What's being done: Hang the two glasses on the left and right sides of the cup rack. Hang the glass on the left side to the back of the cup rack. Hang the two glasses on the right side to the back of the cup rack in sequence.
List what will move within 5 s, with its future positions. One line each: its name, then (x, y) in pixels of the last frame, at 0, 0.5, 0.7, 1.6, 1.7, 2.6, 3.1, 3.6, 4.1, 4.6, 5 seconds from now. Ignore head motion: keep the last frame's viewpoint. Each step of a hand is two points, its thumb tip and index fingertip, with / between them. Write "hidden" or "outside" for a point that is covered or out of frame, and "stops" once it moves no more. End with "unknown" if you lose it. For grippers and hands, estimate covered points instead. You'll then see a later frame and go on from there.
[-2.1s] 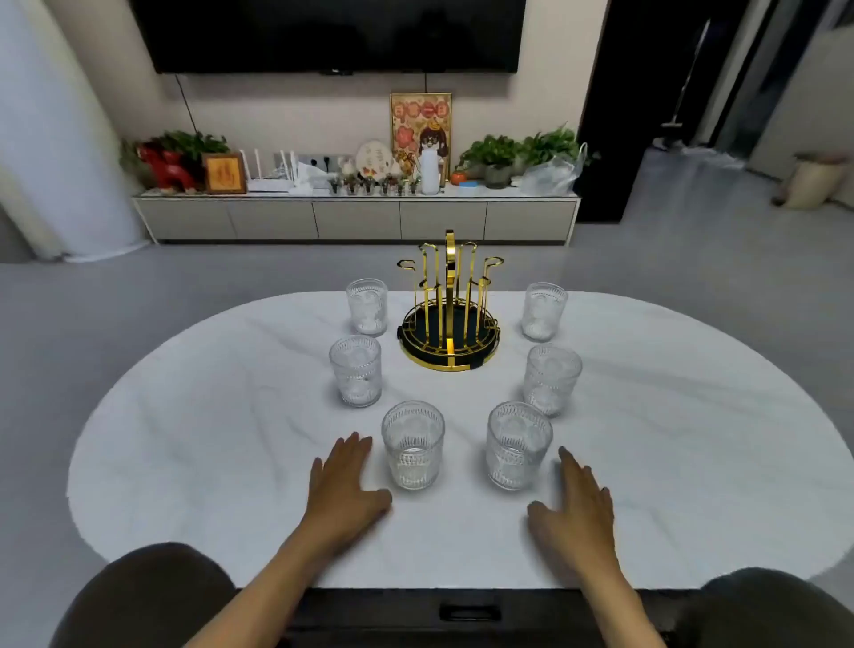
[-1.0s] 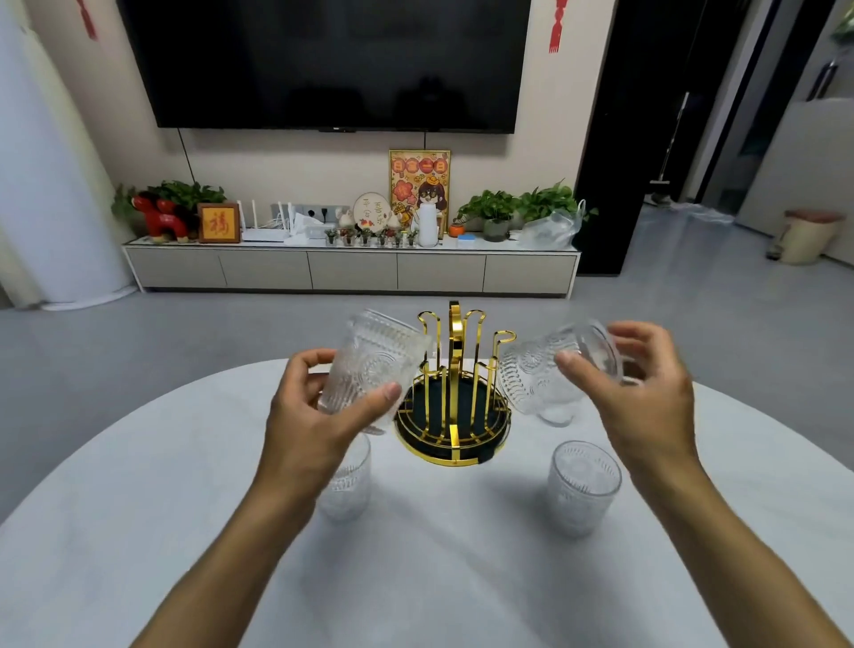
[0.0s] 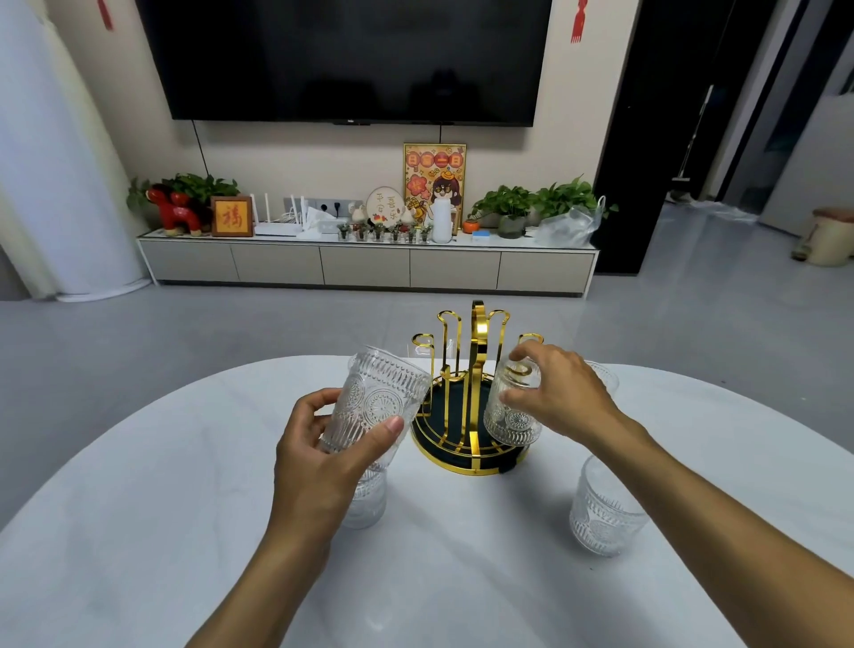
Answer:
clear ribbed glass: (375, 408) (418, 368) (445, 369) (454, 402) stops
clear ribbed glass: (364, 496) (364, 496) (364, 496) (364, 496) (364, 496) (352, 405) (408, 305) (421, 343) (421, 361) (432, 347) (432, 347)
left hand: (390, 424)/(349, 387) (444, 367)/(384, 324) (475, 377)/(440, 319) (396, 393)/(381, 356) (322, 413)/(317, 387) (316, 381)/(345, 377) (423, 288)/(377, 269) (445, 344)/(412, 305) (441, 358)/(429, 322) (451, 326)/(452, 297) (487, 321)/(483, 296)
right hand: (497, 387)/(508, 352) (498, 335)/(468, 310) (504, 337)/(473, 296) (463, 377)/(445, 338) (412, 432)/(396, 393) (377, 419)/(396, 372) (480, 305)/(488, 294) (479, 313)/(481, 311) (477, 313)/(480, 306) (619, 416)/(615, 380) (609, 547)/(599, 457)

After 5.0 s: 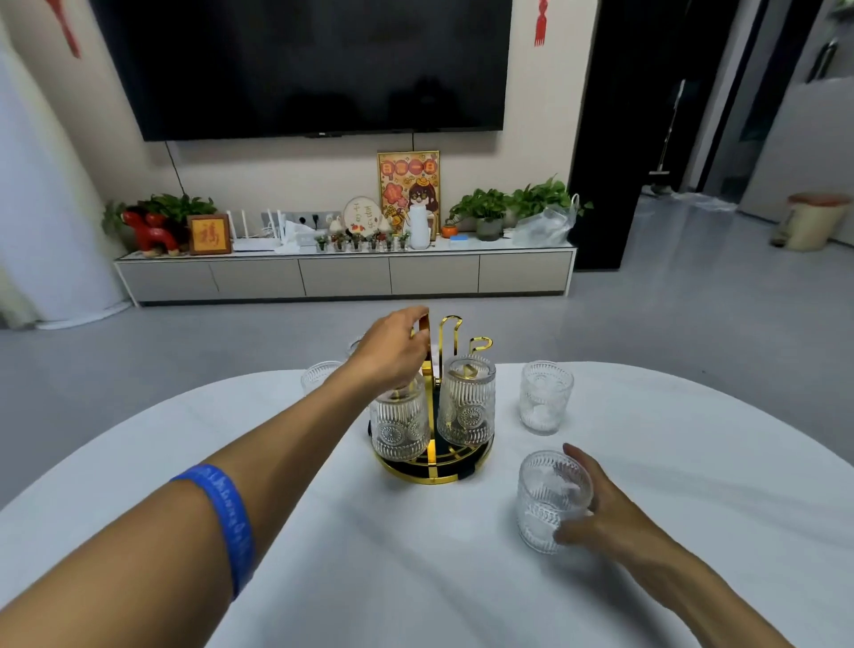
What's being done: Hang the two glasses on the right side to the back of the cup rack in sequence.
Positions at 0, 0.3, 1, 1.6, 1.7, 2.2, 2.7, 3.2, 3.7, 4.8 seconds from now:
clear ribbed glass: (552, 501) (551, 465) (494, 329) (481, 355) stops
clear ribbed glass: (544, 395) (544, 395) (544, 395) (544, 395) (544, 395) (544, 395) (543, 395) (542, 395) (493, 265) (448, 327)
right hand: (553, 549)/(547, 458) (538, 508)/(548, 443) (469, 331)/(497, 288) (514, 330)/(507, 322) (566, 354)/(563, 329) (443, 383)/(452, 351) (481, 359)/(489, 347) (518, 398)/(552, 382) (475, 283)/(506, 248) (436, 339)/(449, 300)

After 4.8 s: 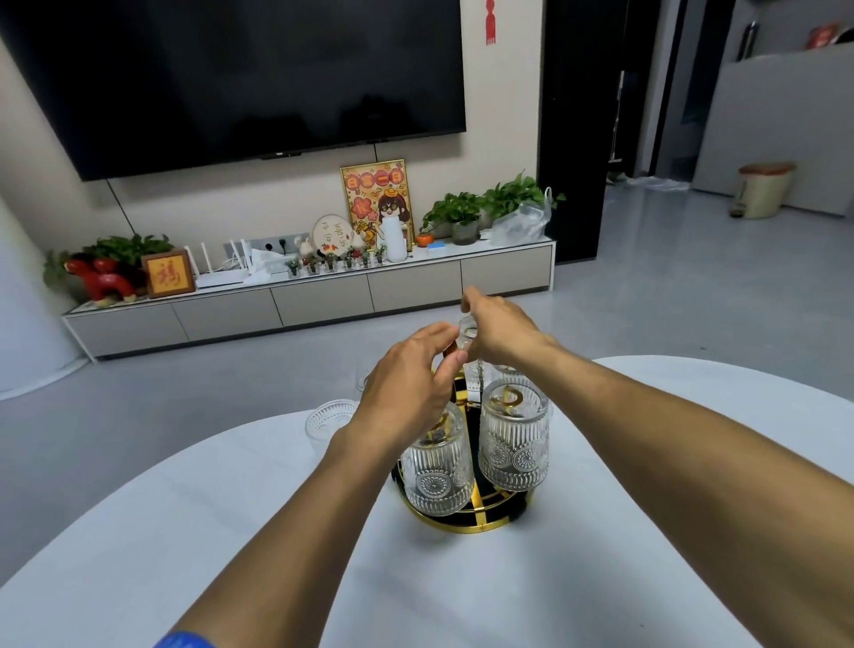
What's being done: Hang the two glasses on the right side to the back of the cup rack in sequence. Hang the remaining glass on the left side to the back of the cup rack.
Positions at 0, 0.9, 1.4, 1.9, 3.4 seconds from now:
clear ribbed glass: (332, 429) (332, 429) (337, 440) (312, 431) (416, 361)
left hand: (463, 346)/(456, 319) (363, 377)/(353, 343) (363, 476)/(321, 439) (344, 444)/(307, 437) (438, 357)/(407, 319)
right hand: (458, 358)/(465, 312) (432, 329)/(438, 328) (432, 328)/(437, 332) (435, 329)/(439, 334) (439, 331)/(442, 334)

